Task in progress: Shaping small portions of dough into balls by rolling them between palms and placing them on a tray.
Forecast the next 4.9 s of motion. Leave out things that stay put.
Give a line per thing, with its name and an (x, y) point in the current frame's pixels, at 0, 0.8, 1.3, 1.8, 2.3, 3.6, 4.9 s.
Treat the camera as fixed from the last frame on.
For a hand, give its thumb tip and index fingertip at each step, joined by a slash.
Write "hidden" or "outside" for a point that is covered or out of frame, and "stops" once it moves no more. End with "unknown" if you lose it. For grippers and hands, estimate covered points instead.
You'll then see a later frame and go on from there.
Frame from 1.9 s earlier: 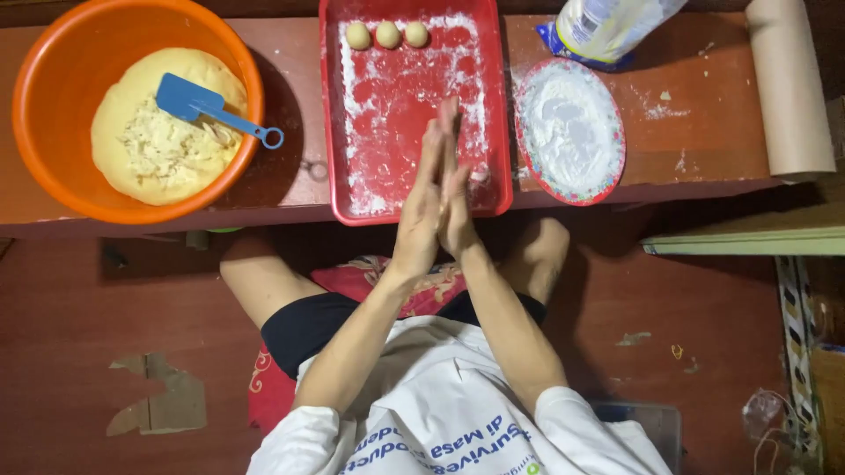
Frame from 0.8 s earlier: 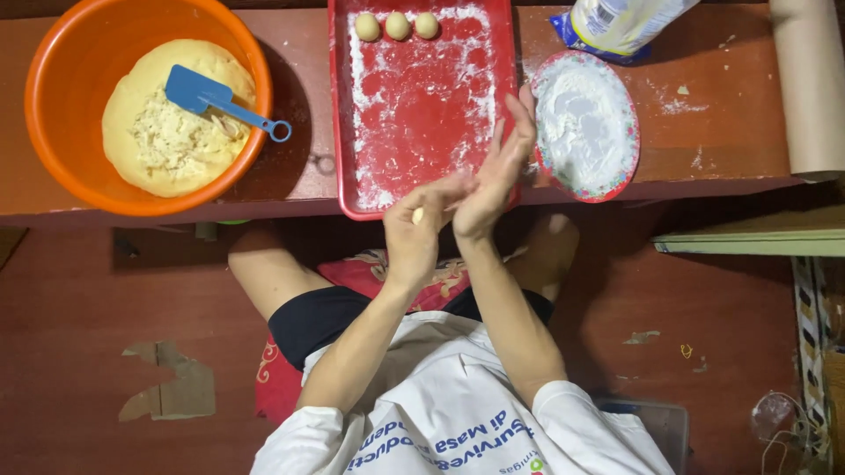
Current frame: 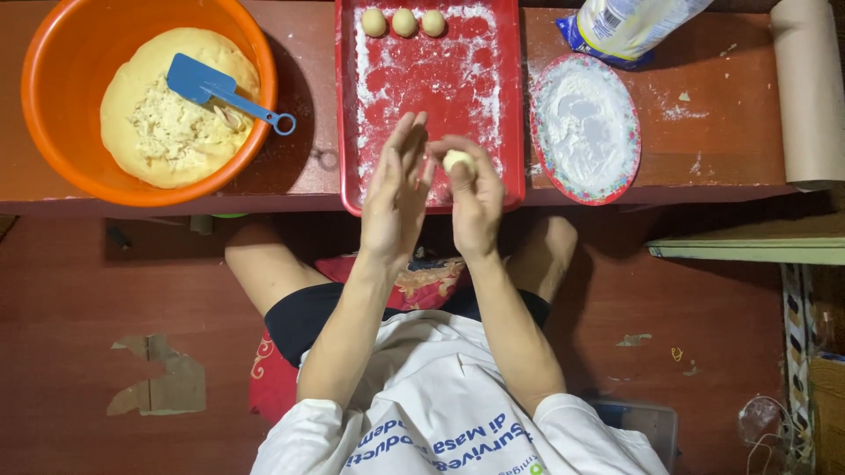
pale yellow dough piece: (458, 164) (438, 163) (433, 184) (426, 210) hidden hidden hidden
left hand: (386, 149)/(409, 111) (447, 174)/(433, 146) (393, 152)/(400, 94) (371, 152)/(403, 88) (353, 163)/(427, 124) (331, 163)/(399, 111) (330, 191)/(381, 131)
right hand: (465, 157)/(458, 130) (462, 159)/(443, 131) (434, 174)/(418, 123) (447, 241)/(440, 126) (393, 271)/(368, 164) (378, 251)/(378, 139) (387, 241)/(385, 130)

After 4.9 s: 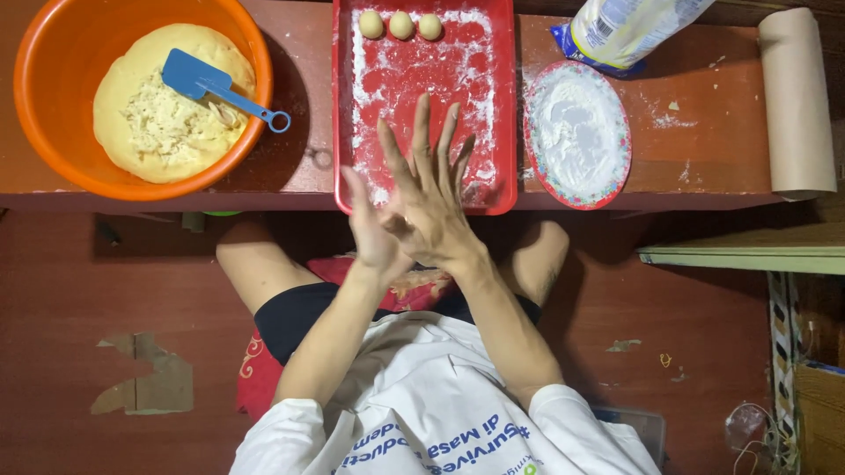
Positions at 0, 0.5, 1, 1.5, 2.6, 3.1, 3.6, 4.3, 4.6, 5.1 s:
pale yellow dough piece: hidden (395, 225) (404, 222) (413, 220) hidden hidden (406, 230) hidden hidden hidden
left hand: (321, 190)/(373, 133) (317, 159)/(397, 115) (338, 165)/(405, 117) (383, 149)/(408, 112) (328, 201)/(382, 128) (328, 172)/(397, 132) (329, 170)/(391, 124) (311, 201)/(365, 132) (349, 179)/(432, 145) (318, 168)/(391, 123)
right hand: (376, 240)/(376, 131) (373, 252)/(369, 152) (391, 247)/(387, 144) (459, 221)/(454, 128) (375, 253)/(364, 157) (362, 268)/(351, 169) (491, 231)/(412, 134) (359, 241)/(351, 147) (333, 290)/(309, 185) (342, 279)/(341, 161)

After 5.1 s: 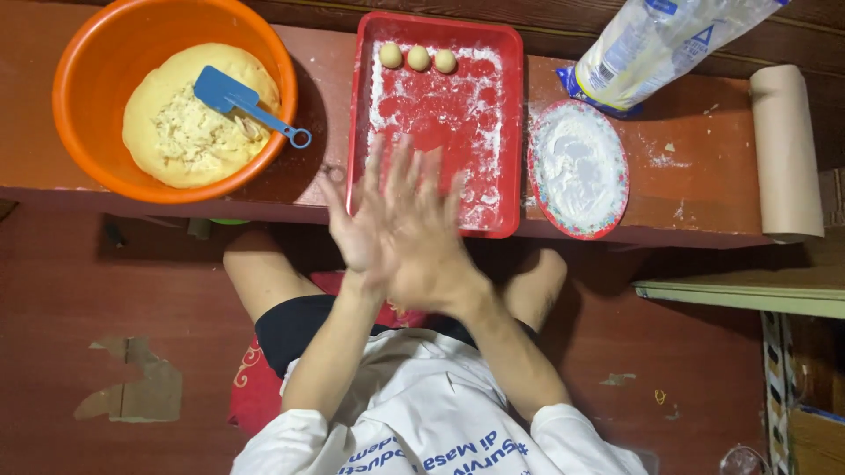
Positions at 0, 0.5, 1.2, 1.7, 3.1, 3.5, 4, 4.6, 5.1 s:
pale yellow dough piece: hidden hidden (400, 207) (426, 206) (417, 198) stops
left hand: (337, 181)/(408, 144) (352, 220)/(393, 162) (386, 176)/(409, 166) (440, 218)/(431, 184) (422, 204)/(407, 178) (426, 200)/(418, 184) (420, 195)/(417, 184) stops
right hand: (354, 288)/(361, 177) (366, 277)/(371, 168) (432, 205)/(433, 160) (418, 217)/(420, 186) (420, 211)/(426, 183) (425, 205)/(433, 177) (423, 205)/(432, 178) (423, 199)/(428, 180) (417, 207)/(425, 183)

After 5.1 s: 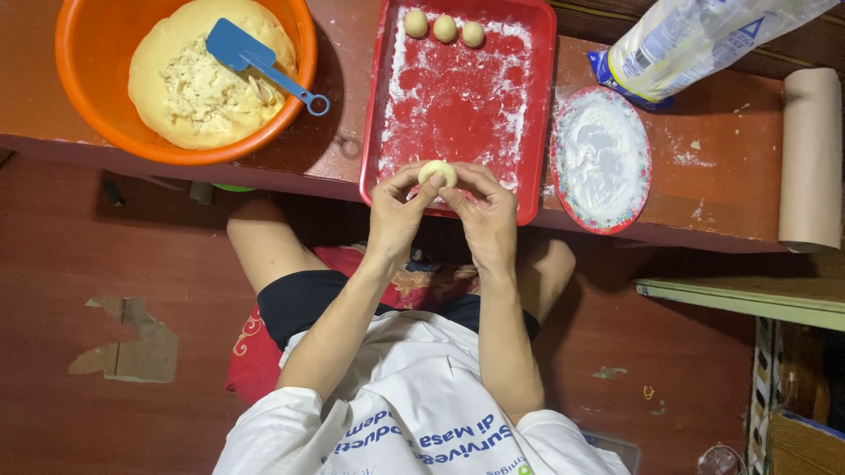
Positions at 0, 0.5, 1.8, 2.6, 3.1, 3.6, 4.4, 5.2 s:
pale yellow dough piece: (437, 175) (451, 175) (471, 174) (463, 158) stops
left hand: (444, 175)/(443, 169) (436, 177)/(437, 164) (472, 172)/(469, 158) (470, 154)/(466, 144) (458, 149)/(452, 138) (458, 155)/(453, 143) (462, 158)/(459, 152) (464, 159)/(460, 151)
right hand: (438, 187)/(448, 163) (441, 184)/(459, 157) (465, 181)/(480, 160) (470, 156)/(487, 135) (462, 156)/(470, 139) (460, 165)/(480, 135) (459, 161)/(479, 137) (461, 159)/(474, 137)

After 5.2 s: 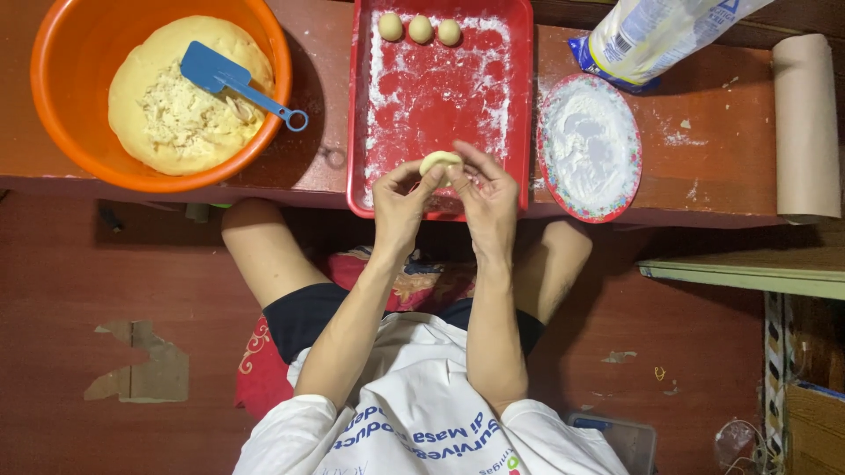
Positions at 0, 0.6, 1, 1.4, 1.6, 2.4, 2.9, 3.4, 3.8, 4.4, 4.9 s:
pale yellow dough piece: (441, 165) (448, 173) (442, 168) (446, 169) (439, 165) (430, 197) (424, 200) (417, 211) (421, 211) (421, 224) (414, 218)
left hand: (448, 166)/(443, 158) (450, 166)/(444, 156) (442, 162)/(441, 156) (447, 166)/(442, 160) (392, 141)/(421, 123) (349, 143)/(431, 90) (337, 152)/(424, 95) (330, 158)/(417, 104) (326, 154)/(417, 95) (326, 168)/(419, 104) (320, 158)/(411, 99)
right hand: (444, 167)/(455, 143) (454, 164)/(461, 146) (449, 168)/(469, 139) (450, 167)/(472, 137) (434, 177)/(453, 149) (422, 201)/(481, 141) (403, 201)/(478, 137) (413, 198)/(495, 126) (416, 212)/(497, 134) (405, 216)/(485, 131) (420, 207)/(502, 127)

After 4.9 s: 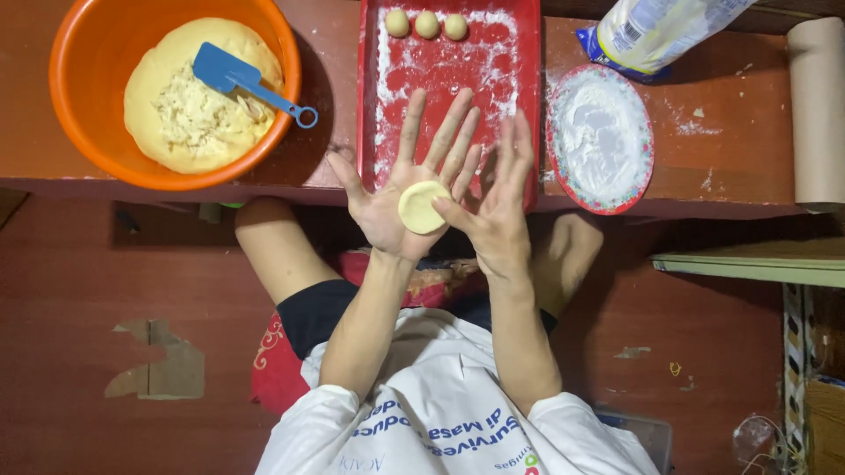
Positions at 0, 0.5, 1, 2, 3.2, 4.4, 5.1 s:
pale yellow dough piece: (424, 207) (429, 201) (433, 209) (423, 192) (459, 164) (447, 165) (442, 181)
left hand: (329, 148)/(420, 87) (332, 146)/(424, 85) (341, 154)/(435, 96) (342, 138)/(428, 83) (460, 165)/(447, 139) (411, 149)/(407, 133) (414, 158)/(414, 145)
right hand: (429, 196)/(512, 113) (416, 213)/(494, 124) (414, 197)/(501, 111) (427, 193)/(445, 159) (468, 159)/(470, 146) (472, 148)/(468, 136) (440, 188)/(442, 165)

